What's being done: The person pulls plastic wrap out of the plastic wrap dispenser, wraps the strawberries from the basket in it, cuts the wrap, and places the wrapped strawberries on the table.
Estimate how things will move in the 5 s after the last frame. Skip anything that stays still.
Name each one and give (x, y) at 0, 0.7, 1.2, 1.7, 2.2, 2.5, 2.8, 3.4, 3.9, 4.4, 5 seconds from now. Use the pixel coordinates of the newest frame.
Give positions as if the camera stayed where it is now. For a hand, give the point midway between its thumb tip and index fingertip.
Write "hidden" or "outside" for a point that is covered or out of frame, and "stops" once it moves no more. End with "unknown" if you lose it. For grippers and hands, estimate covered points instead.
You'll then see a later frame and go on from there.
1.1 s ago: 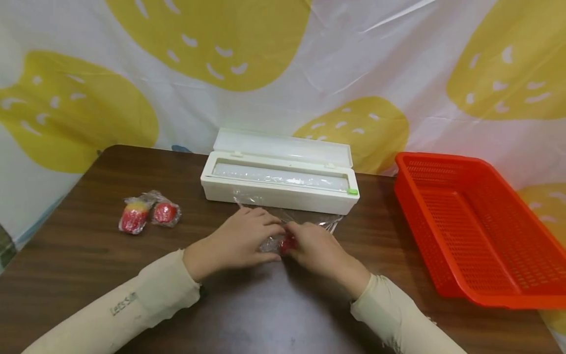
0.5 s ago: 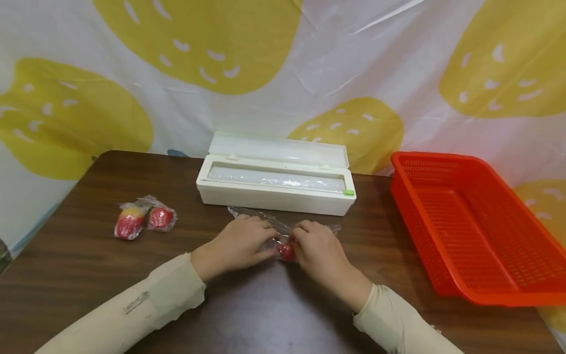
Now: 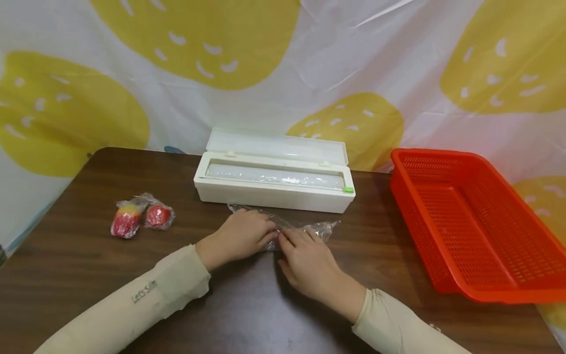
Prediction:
red strawberry in clear plastic wrap: (278, 239) (286, 224) (290, 239) (302, 266) (304, 272) (303, 273) (305, 275) (292, 245) (284, 223) (275, 206) (271, 227)
left hand: (274, 230) (282, 218) (283, 227) (295, 256) (303, 264) (302, 266) (305, 269) (291, 239) (280, 217) (273, 203) (272, 222)
right hand: (276, 240) (277, 221) (300, 236) (293, 228) (291, 211) (286, 224) (290, 229) (286, 192) (266, 204) (270, 198) (273, 215)

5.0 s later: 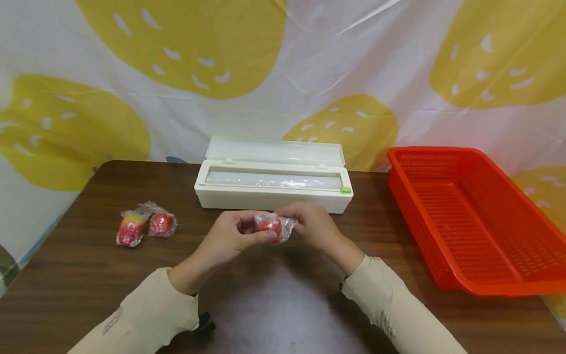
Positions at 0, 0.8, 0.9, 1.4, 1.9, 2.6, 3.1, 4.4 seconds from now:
red strawberry in clear plastic wrap: (271, 229) (276, 242) (280, 253) (268, 245) (265, 249) (263, 259) (259, 272) (179, 226)
left hand: (271, 224) (276, 239) (279, 243) (277, 242) (266, 240) (260, 249) (258, 267) (190, 224)
right hand: (273, 218) (276, 220) (273, 221) (262, 232) (255, 244) (250, 245) (243, 259) (272, 251)

